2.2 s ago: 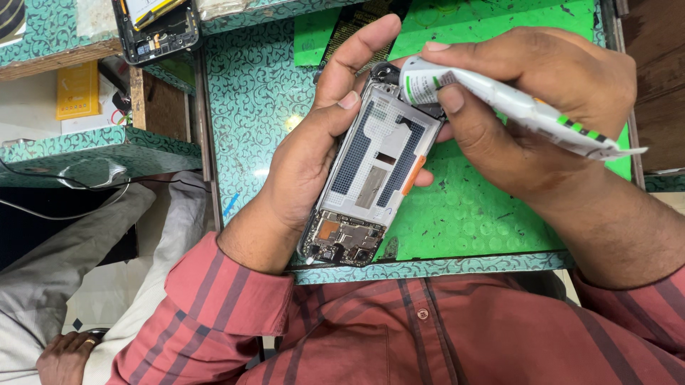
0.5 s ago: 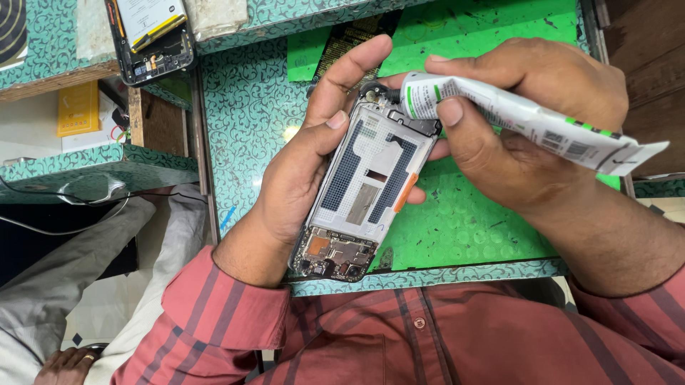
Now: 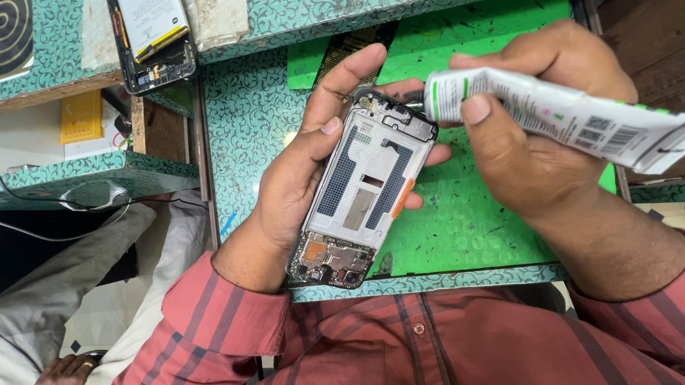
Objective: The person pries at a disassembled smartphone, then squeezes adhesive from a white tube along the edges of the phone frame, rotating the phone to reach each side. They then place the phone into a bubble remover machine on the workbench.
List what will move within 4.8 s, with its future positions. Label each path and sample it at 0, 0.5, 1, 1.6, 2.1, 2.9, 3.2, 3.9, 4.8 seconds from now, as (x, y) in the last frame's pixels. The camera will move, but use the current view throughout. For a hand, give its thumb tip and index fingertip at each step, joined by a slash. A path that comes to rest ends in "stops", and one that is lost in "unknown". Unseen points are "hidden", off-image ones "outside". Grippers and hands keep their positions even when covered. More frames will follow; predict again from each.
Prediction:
disassembled smartphone frame: (363, 190) (363, 191) (363, 193) (357, 188) (352, 184) (352, 182) (356, 183) (357, 186) (351, 187)
white adhesive tube: (544, 111) (572, 85) (598, 25) (572, 44) (560, 49) (553, 64) (555, 75) (557, 75) (556, 53)
left hand: (335, 121)/(371, 56) (336, 123)/(375, 58) (335, 122)/(389, 73) (325, 119)/(376, 68) (318, 116)/(368, 58) (321, 117)/(368, 63) (326, 118)/(374, 69) (330, 121)/(376, 62) (315, 121)/(369, 64)
right hand: (464, 105)/(480, 86) (505, 88)/(504, 62) (568, 30)/(510, 17) (526, 51)/(508, 40) (513, 56)/(494, 46) (507, 63)/(491, 46) (511, 72)/(512, 44) (513, 71)/(525, 48) (515, 55)/(499, 52)

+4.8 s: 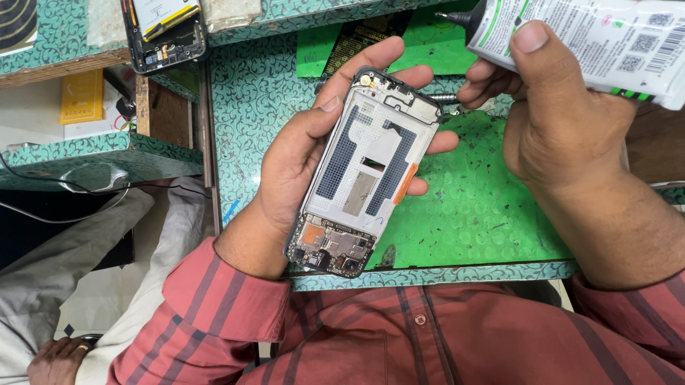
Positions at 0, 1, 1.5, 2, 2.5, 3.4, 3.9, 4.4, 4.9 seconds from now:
disassembled smartphone frame: (363, 173) (365, 187) (376, 198) (383, 204) (384, 204) (383, 202) (382, 203) (366, 192) (362, 196)
white adhesive tube: (578, 45) (602, 107) (577, 145) (580, 126) (571, 157) (573, 158) (575, 158) (588, 124) (575, 124)
left hand: (332, 104)/(386, 49) (309, 225)/(345, 12) (334, 230)/(363, 33) (347, 239)/(369, 40) (349, 235)/(374, 37) (348, 234)/(373, 38) (343, 232)/(375, 39) (329, 202)/(372, 26) (320, 182)/(378, 35)
right hand: (536, 45)/(518, 42) (534, 142)/(492, 113) (507, 159)/(484, 124) (520, 150)/(495, 124) (499, 162)/(482, 132) (494, 157)/(483, 129) (497, 160)/(481, 130) (528, 132)/(504, 102) (524, 134)/(505, 101)

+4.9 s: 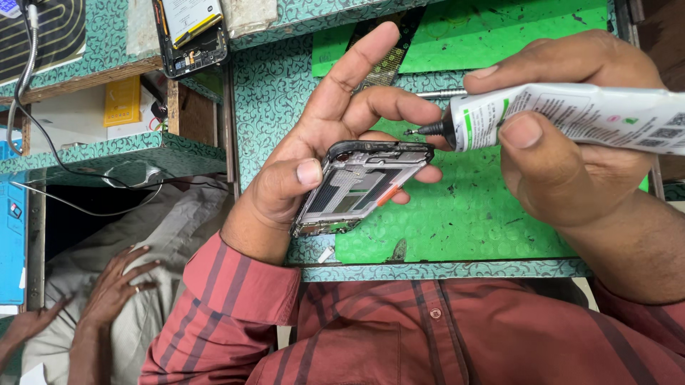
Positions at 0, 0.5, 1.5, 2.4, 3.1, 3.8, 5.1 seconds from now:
white adhesive tube: (567, 114) (566, 123) (565, 131) (569, 131) (573, 126) (581, 42) (530, 67)
left hand: (314, 170)/(380, 35) (319, 172)/(379, 42) (320, 167)/(381, 44) (319, 165)/(383, 42) (319, 166)/(381, 41) (341, 111)/(391, 46) (331, 101)/(387, 56)
right hand: (514, 125)/(500, 94) (503, 124)/(498, 98) (485, 132)/(477, 98) (487, 126)/(480, 97) (488, 122)/(479, 98) (525, 55)/(501, 30) (472, 77)/(459, 70)

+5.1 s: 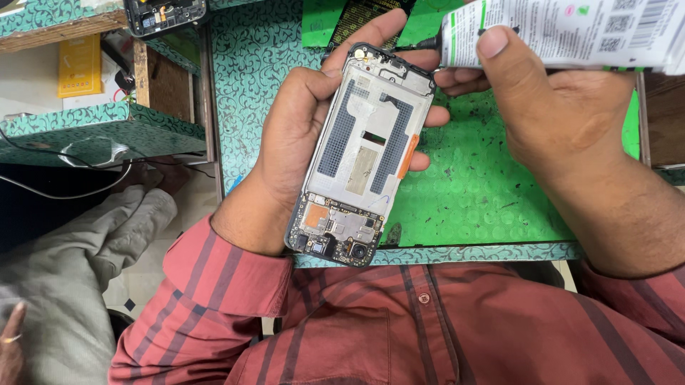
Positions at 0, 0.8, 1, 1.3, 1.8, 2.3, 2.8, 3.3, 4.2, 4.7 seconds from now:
disassembled smartphone frame: (362, 156) (370, 163) (372, 166) (375, 167) (373, 168) (371, 169) (371, 170) (367, 169) (350, 153) (319, 96)
white adhesive tube: hidden (536, 79) (532, 84) (522, 88) (530, 88) (530, 96) hidden hidden hidden (427, 155)
left hand: (335, 67)/(395, 20) (344, 71)/(401, 18) (346, 71)/(405, 19) (346, 74)/(405, 19) (346, 75)/(406, 19) (344, 75)/(405, 19) (345, 78)/(406, 17) (344, 78)/(403, 13) (326, 87)/outside (367, 139)/(142, 13)
right hand: (497, 44)/(479, 37) (468, 68)/(481, 43) (466, 73)/(473, 44) (457, 77)/(467, 46) (458, 80)/(471, 53) (458, 76)/(469, 57) (457, 76)/(464, 55) (467, 74)/(478, 52) (530, 5)/outside (404, 143)/(422, 140)

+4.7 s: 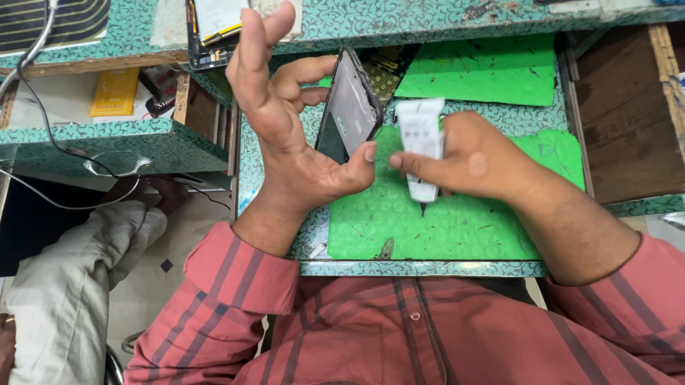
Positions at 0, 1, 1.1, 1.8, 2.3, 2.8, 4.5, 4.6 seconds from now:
disassembled smartphone frame: (349, 111) (365, 133) (364, 137) (355, 152) (541, 67) (508, 73) hidden hidden
white adhesive tube: (422, 150) (395, 152) stops
left hand: (377, 148)/(250, 49) (403, 174)/(277, 115) (405, 177)/(254, 111) (368, 205)/(75, 10) (135, 189)/(148, 135) (54, 292)/(161, 199) (217, 227)/(228, 213) (212, 229)/(223, 215)
right hand: (401, 163)/(414, 163) (420, 130)/(419, 116) (423, 130)/(421, 113) (408, 265)/(396, 112) outside/(488, 105) (668, 144)/(459, 107) unknown

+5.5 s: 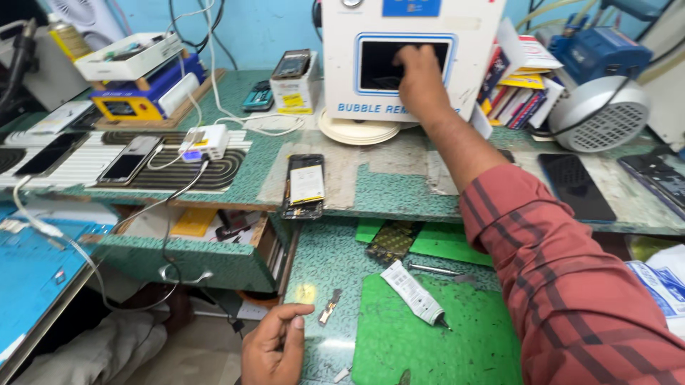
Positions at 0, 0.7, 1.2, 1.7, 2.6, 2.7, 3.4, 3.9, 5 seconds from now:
bubble remover's metal door with knob: hidden hidden (409, 59) (418, 86) (418, 86) (418, 86) hidden hidden hidden
left hand: (298, 320)/(307, 310) (301, 314)/(306, 305) (299, 318)/(304, 309) (300, 323)/(306, 310) (338, 317)/(338, 294) (389, 317)/(378, 287) outside outside outside
right hand: (402, 59)/(384, 40) (416, 65)/(404, 47) (407, 56)/(395, 47) (438, 68)/(437, 39) outside/(401, 369) outside (413, 379)/(404, 374) (415, 373)/(405, 365) (392, 348)/(399, 348)

